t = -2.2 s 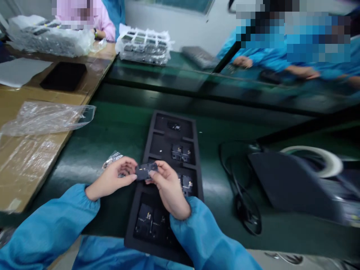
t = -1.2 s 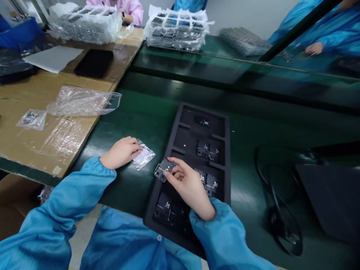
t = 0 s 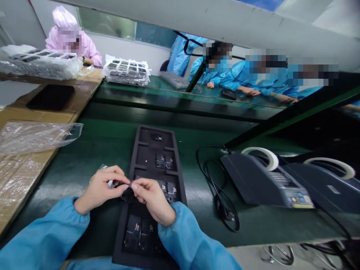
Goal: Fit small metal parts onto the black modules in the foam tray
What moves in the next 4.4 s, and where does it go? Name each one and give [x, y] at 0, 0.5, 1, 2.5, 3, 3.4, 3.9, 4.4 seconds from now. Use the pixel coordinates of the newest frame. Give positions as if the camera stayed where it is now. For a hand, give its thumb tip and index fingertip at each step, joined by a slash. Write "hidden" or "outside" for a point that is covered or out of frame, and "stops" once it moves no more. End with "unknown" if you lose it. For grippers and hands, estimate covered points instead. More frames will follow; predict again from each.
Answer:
black plastic module: [129, 194] [129, 194] [127, 192] [128, 182] [127, 182] [126, 183] [127, 183] [127, 185]
right hand: [131, 184]/[130, 189] [132, 186]/[133, 190] [129, 184]/[131, 188] [128, 189]/[132, 182] [127, 190]/[131, 182] [127, 191]/[131, 183] [129, 186]/[132, 183] [129, 186]/[133, 184]

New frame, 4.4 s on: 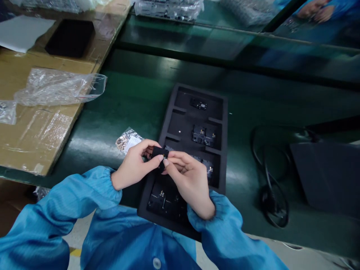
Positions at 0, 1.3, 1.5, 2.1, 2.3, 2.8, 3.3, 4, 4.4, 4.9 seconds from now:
black plastic module: [159, 157] [164, 167] stops
left hand: [161, 156]/[160, 149] [160, 164]/[158, 165] stops

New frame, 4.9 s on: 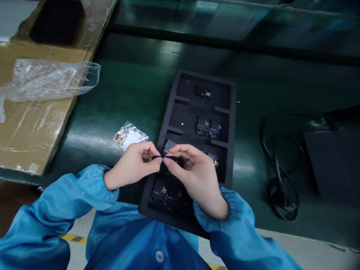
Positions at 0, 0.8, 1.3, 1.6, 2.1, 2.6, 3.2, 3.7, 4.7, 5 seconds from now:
black plastic module: [167, 164] [166, 164] [167, 167] [170, 174] [170, 171] [171, 165] [171, 166] [172, 167] [167, 167] [166, 167]
left hand: [161, 161]/[158, 161] [162, 163]/[158, 162] [164, 162]/[160, 162] [167, 164]/[156, 171] [165, 163]/[157, 170] [164, 167]/[162, 167] [165, 167]/[160, 167] [166, 168]/[161, 167] [162, 162]/[157, 168] [161, 162]/[157, 167]
right hand: [164, 158]/[169, 152] [164, 159]/[171, 152] [167, 159]/[174, 150] [173, 160]/[176, 151] [170, 159]/[173, 151] [168, 156]/[177, 149] [178, 155]/[175, 151] [177, 157]/[174, 152] [167, 161]/[166, 159] [166, 160]/[166, 157]

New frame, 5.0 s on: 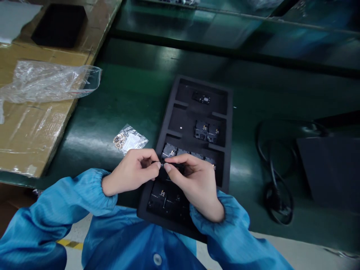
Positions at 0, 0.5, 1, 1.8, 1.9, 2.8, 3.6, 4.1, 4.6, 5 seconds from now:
black plastic module: [165, 170] [166, 163] [192, 164] [188, 126] stops
black plastic module: [201, 98] [201, 98] [201, 98] [201, 98] [201, 98] [200, 96] [202, 100] [201, 95] [178, 138] [165, 148]
left hand: [160, 165]/[157, 171] [163, 164]/[161, 164] [191, 155]/[185, 151] [191, 118]/[192, 119] [190, 117]/[190, 119] [197, 102]/[201, 92] [200, 109]/[194, 98] [204, 103]/[199, 93] [183, 144]/[180, 138] [158, 145]/[156, 142]
right hand: [165, 163]/[165, 161] [166, 157]/[164, 158] [209, 151]/[201, 150] [245, 146]/[235, 141] [245, 146]/[234, 141] [244, 146]/[234, 140] [241, 146]/[231, 140] [240, 147]/[231, 141] [240, 142]/[234, 132] [177, 150]/[175, 142]

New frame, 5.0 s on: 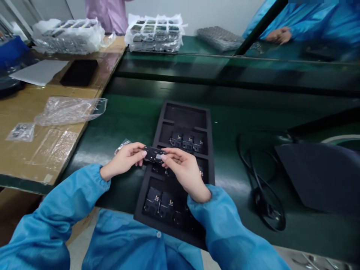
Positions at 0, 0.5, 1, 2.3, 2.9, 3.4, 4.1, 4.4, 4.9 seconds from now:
black plastic module: [154, 155] [153, 151] [154, 155] [146, 168] [148, 165] stops
small clear bag of metal parts: [123, 147] [123, 147] [123, 147] [129, 154] [127, 152] [121, 146] stops
left hand: [149, 153]/[148, 151] [143, 154]/[148, 152] [141, 154]/[146, 148] [118, 156]/[121, 150] [118, 152]/[117, 152] [114, 152]/[114, 152] [114, 144]/[114, 144] [119, 147]/[118, 145] [118, 149]/[121, 146]
right hand: [161, 156]/[162, 151] [165, 151]/[163, 151] [162, 155]/[162, 152] [156, 159]/[154, 159] [157, 158]/[155, 159] [130, 171]/[128, 163] [127, 158]/[124, 154] [121, 151]/[119, 152] [121, 148]/[123, 151]

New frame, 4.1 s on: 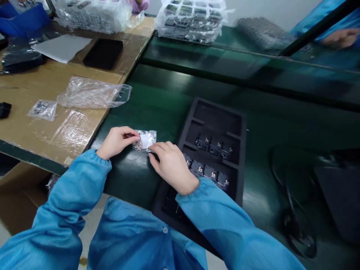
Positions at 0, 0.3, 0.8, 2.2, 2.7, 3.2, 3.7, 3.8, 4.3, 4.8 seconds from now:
left hand: [140, 138]/[138, 137] [146, 142]/[143, 140] [144, 144]/[147, 141] [144, 143]/[146, 143] [144, 138]/[143, 140] [157, 155]/[159, 157] [173, 187]/[184, 185] [174, 187]/[185, 184] [181, 181]/[182, 180] [182, 181]/[183, 182]
right hand: [150, 154]/[148, 150] [147, 146]/[145, 147] [150, 143]/[150, 146] [149, 143]/[153, 140] [148, 145]/[143, 145] [176, 154]/[172, 159] [188, 183]/[186, 189] [189, 184]/[186, 189] [187, 182]/[184, 183] [187, 182]/[184, 185]

